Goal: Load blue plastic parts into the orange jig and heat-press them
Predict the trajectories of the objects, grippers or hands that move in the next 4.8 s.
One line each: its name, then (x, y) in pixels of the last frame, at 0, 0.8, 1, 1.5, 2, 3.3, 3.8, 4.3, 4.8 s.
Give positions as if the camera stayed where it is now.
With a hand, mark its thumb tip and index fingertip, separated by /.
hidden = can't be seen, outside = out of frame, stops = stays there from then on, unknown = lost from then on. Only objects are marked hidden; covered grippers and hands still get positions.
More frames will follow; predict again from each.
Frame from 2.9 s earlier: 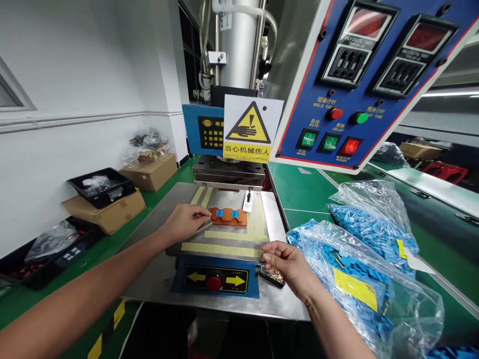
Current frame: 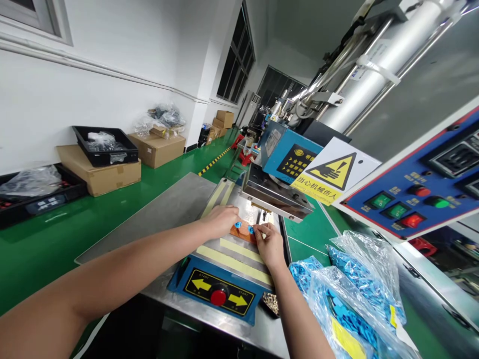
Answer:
left hand: (230, 223)/(238, 226) (230, 222)/(239, 225) (231, 222)/(238, 225) (230, 222)/(240, 223) (235, 218)/(239, 220) (269, 285)/(270, 284) (271, 287)/(272, 284) (297, 294)/(301, 298) (268, 277)/(272, 281)
right hand: (256, 228)/(251, 229) (257, 232)/(250, 226) (257, 232)/(249, 226) (261, 230)/(255, 226) (276, 300)/(269, 298) (272, 293)/(265, 288) (280, 292)/(277, 292) (298, 295)/(294, 294) (294, 286)/(291, 285)

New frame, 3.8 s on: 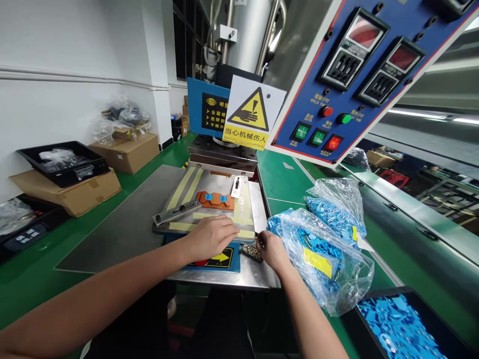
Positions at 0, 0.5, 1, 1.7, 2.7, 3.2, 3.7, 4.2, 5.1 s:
left hand: (237, 234)/(241, 233) (259, 233)/(264, 235) (232, 227)/(237, 229) (200, 194)/(203, 197) (204, 196)/(208, 201) (202, 196)/(211, 198) (202, 199)/(207, 199) (182, 185)/(189, 180) (158, 240)/(159, 239)
right hand: (260, 241)/(258, 242) (260, 234)/(259, 235) (255, 228)/(255, 228) (225, 196)/(223, 199) (227, 198)/(222, 196) (226, 200)/(220, 199) (230, 201)/(219, 194) (254, 207)/(251, 196) (248, 250)/(242, 237)

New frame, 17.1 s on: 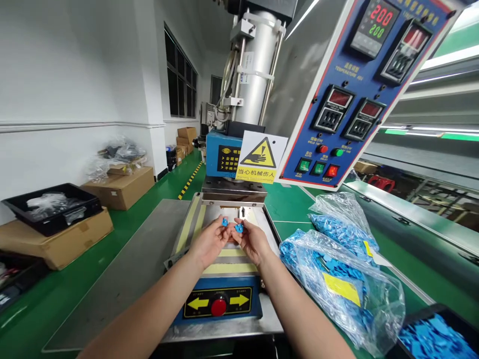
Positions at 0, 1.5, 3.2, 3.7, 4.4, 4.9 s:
small blue plastic part: hidden hidden hidden (266, 279) (211, 233) (220, 229)
small blue plastic part: hidden hidden hidden (271, 272) (252, 239) (233, 229)
right hand: (243, 221)/(237, 219) outside (338, 266)/(334, 268) (273, 269)/(267, 265) (250, 241)/(254, 235) (233, 227)/(230, 225)

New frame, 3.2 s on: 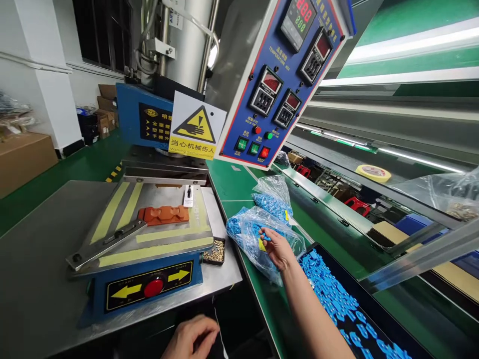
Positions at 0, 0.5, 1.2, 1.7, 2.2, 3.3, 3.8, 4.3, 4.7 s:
small blue plastic part: hidden (202, 247) (143, 212) (158, 209) hidden (156, 211) stops
small blue plastic part: hidden (208, 240) (193, 215) (175, 207) hidden (175, 209) stops
right hand: (263, 227)/(261, 230) (208, 238)/(205, 235) (190, 216)/(196, 211) (174, 205)/(170, 204) (174, 207)/(167, 210) (192, 207)/(188, 199) (210, 253)/(207, 254) unknown

